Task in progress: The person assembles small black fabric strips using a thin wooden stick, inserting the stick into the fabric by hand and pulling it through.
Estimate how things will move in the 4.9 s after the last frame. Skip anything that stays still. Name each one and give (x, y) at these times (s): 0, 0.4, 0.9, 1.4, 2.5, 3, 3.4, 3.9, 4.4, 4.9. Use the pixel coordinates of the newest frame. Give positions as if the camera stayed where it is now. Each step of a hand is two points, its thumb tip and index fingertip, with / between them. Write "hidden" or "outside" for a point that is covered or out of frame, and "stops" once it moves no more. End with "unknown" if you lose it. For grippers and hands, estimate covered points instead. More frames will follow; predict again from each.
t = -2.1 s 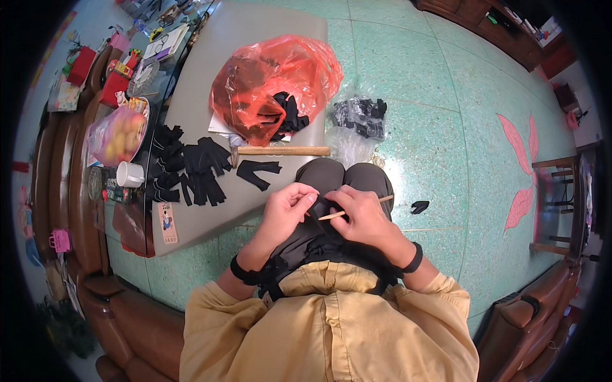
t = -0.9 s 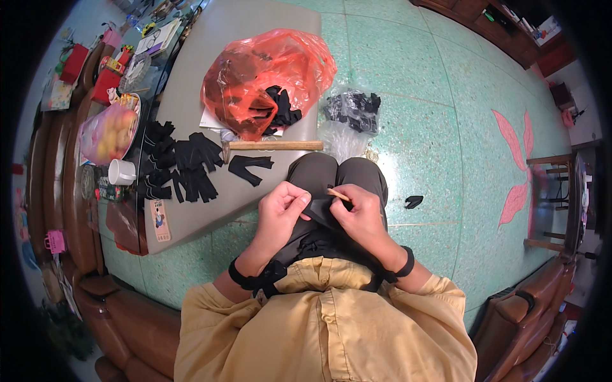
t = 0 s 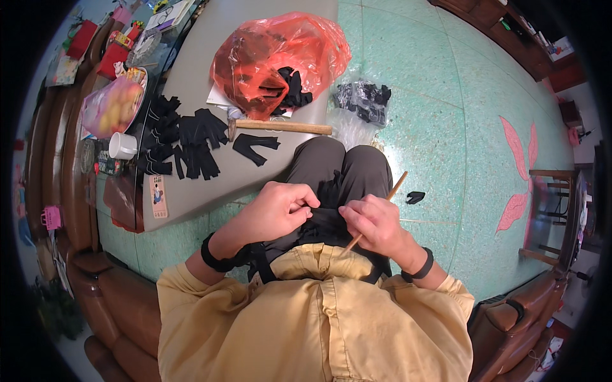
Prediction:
thin wooden stick: (375, 213) (383, 212) (384, 221) (392, 222) (384, 215) (388, 211) (390, 189) (395, 160) (389, 165) (361, 183)
black V-shaped fabric piece: (326, 216) (328, 218) (335, 222) (339, 226) (344, 202) (346, 198) (340, 188) (342, 164) (341, 170) (334, 183)
left hand: (308, 210)/(315, 203) (315, 212)/(320, 208) (317, 219)/(319, 216) (320, 221)/(322, 216) (322, 202)/(327, 197) (328, 200)/(332, 190) (327, 185)/(330, 178) (331, 162)/(335, 155) (337, 172)/(335, 167) (324, 181)/(322, 177)
right hand: (351, 220)/(346, 210) (351, 222)/(347, 215) (357, 222)/(356, 217) (362, 227)/(361, 222) (358, 210)/(366, 202) (361, 204)/(368, 203) (354, 191)/(358, 190) (352, 168)/(358, 167) (350, 170)/(356, 171) (346, 180)/(350, 181)

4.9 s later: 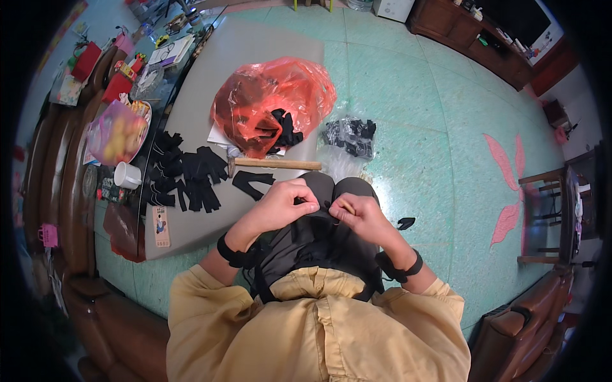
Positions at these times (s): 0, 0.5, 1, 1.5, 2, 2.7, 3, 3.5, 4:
thin wooden stick: (348, 209) (354, 206) (359, 191) (347, 197) (360, 212) (355, 213) (354, 198) (355, 199) (348, 195)
black V-shaped fabric piece: (324, 210) (328, 211) (325, 192) (320, 188) (318, 199) (322, 199) (325, 197) (323, 192) (324, 191)
left hand: (315, 209)/(314, 205) (318, 194)/(315, 191) (316, 203)/(318, 204) (308, 192)/(311, 188) (311, 205)/(320, 198) (322, 208)/(318, 192) (323, 206)/(321, 194) (318, 203)/(315, 203) (319, 202)/(313, 200)
right hand: (334, 207)/(338, 208) (336, 207)/(340, 209) (335, 195)/(331, 190) (329, 202)/(329, 177) (330, 222)/(328, 207) (331, 200)/(335, 202) (331, 197)/(335, 201) (329, 200)/(334, 200) (328, 198)/(336, 195)

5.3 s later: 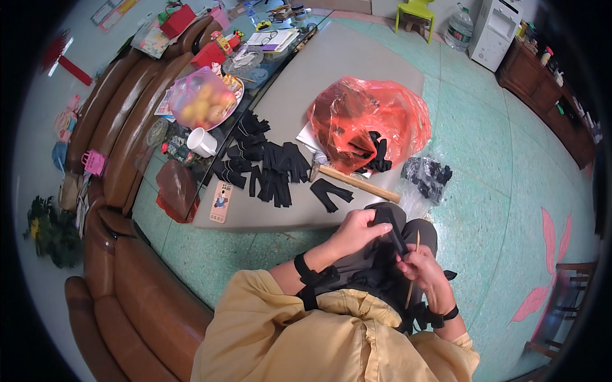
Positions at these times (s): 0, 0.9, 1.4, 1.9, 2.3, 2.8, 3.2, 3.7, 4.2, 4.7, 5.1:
thin wooden stick: (414, 268) (415, 263) (418, 247) (415, 245) (415, 243) (410, 244) (418, 254) (415, 256) (418, 257) (411, 255) (425, 258)
black V-shaped fabric piece: (388, 227) (389, 235) (383, 233) (382, 234) (381, 232) (381, 229) (380, 223) (381, 222) (378, 216) (383, 225) (388, 224)
left hand: (389, 227)/(385, 231) (395, 240)/(395, 244) (391, 239)/(390, 242) (391, 240)/(388, 248) (387, 238)/(389, 242) (389, 239)/(391, 242) (387, 237)/(386, 237) (389, 235)/(389, 237) (389, 234)/(388, 234) (385, 216)/(386, 225) (377, 227)/(386, 229)
right hand: (406, 255)/(401, 256) (400, 252)/(398, 255) (403, 246)/(404, 245) (395, 249)/(397, 253) (397, 244)/(400, 250) (393, 249)/(399, 252) (398, 243)/(396, 246) (395, 251)/(393, 255) (404, 244)/(399, 247) (390, 254)/(395, 262) (421, 230)/(403, 244)

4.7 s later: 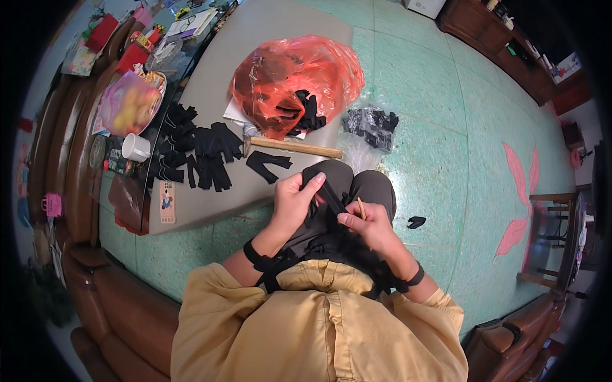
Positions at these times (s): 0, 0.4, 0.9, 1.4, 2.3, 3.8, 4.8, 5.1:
thin wooden stick: (363, 213) (379, 213) (373, 200) (372, 209) (370, 191) (372, 209) (374, 210) (376, 206)
black V-shaped fabric piece: (322, 187) (328, 185) (330, 187) (324, 182) (341, 194) (354, 194) (360, 193) (360, 194)
left hand: (322, 177)/(326, 187) (317, 191)/(328, 191) (321, 191)/(328, 193) (329, 191)/(329, 193) (333, 202)/(342, 209) (347, 202)/(343, 199) stops
right hand: (339, 216)/(348, 224) (366, 184)/(351, 203) (349, 206)/(349, 205) (350, 213)/(349, 216) (345, 198)/(352, 200) (350, 197)/(351, 203) (358, 195)/(358, 201) (356, 193)/(353, 200)

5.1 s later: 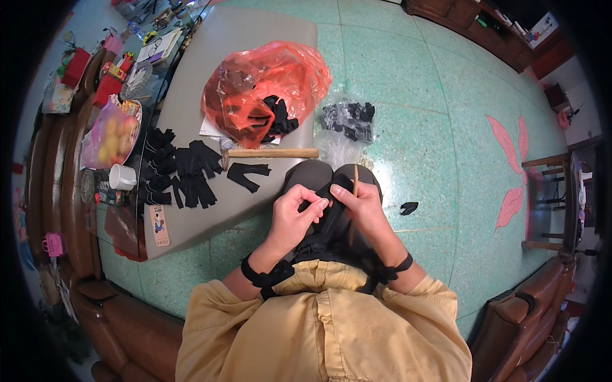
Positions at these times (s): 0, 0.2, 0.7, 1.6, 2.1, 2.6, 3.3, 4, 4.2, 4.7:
thin wooden stick: (355, 199) (355, 196) (355, 204) (352, 203) (351, 204) (350, 205) (343, 193) (347, 199) (361, 204) (329, 206)
black V-shaped fabric piece: (337, 189) (337, 188) (340, 188) (341, 182) (341, 183) (332, 188) (323, 199) (314, 194) (302, 180) (302, 180)
left hand: (324, 203)/(319, 202) (325, 202)/(321, 201) (323, 199)/(318, 197) (317, 192)/(309, 191) (313, 198)/(314, 182) (319, 200)/(321, 201) (318, 190)/(319, 197) (311, 197)/(311, 205) (299, 188)/(302, 193) (302, 187)/(305, 190)
right hand: (333, 189)/(332, 196) (330, 193)/(334, 197) (339, 187)/(339, 195) (338, 182)/(339, 186) (337, 181)/(341, 184) (326, 191)/(330, 195) (320, 209)/(328, 213) (323, 210)/(337, 219) (353, 183)/(349, 187) (310, 203)/(313, 211)

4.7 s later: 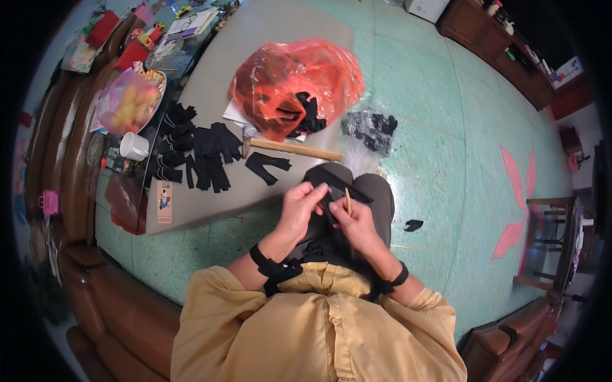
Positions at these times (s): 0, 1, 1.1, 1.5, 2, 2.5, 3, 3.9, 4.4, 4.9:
thin wooden stick: (349, 212) (365, 233) (360, 228) (367, 217) (361, 237) (357, 224) (347, 207) (371, 222) (374, 212) (354, 216)
black V-shaped fabric piece: (327, 182) (269, 158) stops
black V-shaped fabric piece: hidden (337, 214) (337, 215) (333, 217) (326, 210) (334, 213) (334, 189) (342, 189) (340, 184) (338, 189)
left hand: (326, 189)/(328, 193) (308, 208)/(312, 209) (317, 225)/(320, 222) (317, 216)/(322, 201) (312, 200)/(315, 194) (321, 200)/(326, 197) (319, 179)/(324, 178) (322, 180)/(326, 180) (324, 177)/(329, 175) (319, 180)/(324, 179)
right hand: (331, 206)/(332, 214) (348, 238)/(347, 230) (351, 237)/(350, 229) (352, 228)/(358, 222) (340, 231)/(347, 232) (343, 215)/(351, 222) (339, 199)/(341, 211) (341, 205)/(352, 210) (344, 195)/(351, 197) (341, 204)/(349, 211)

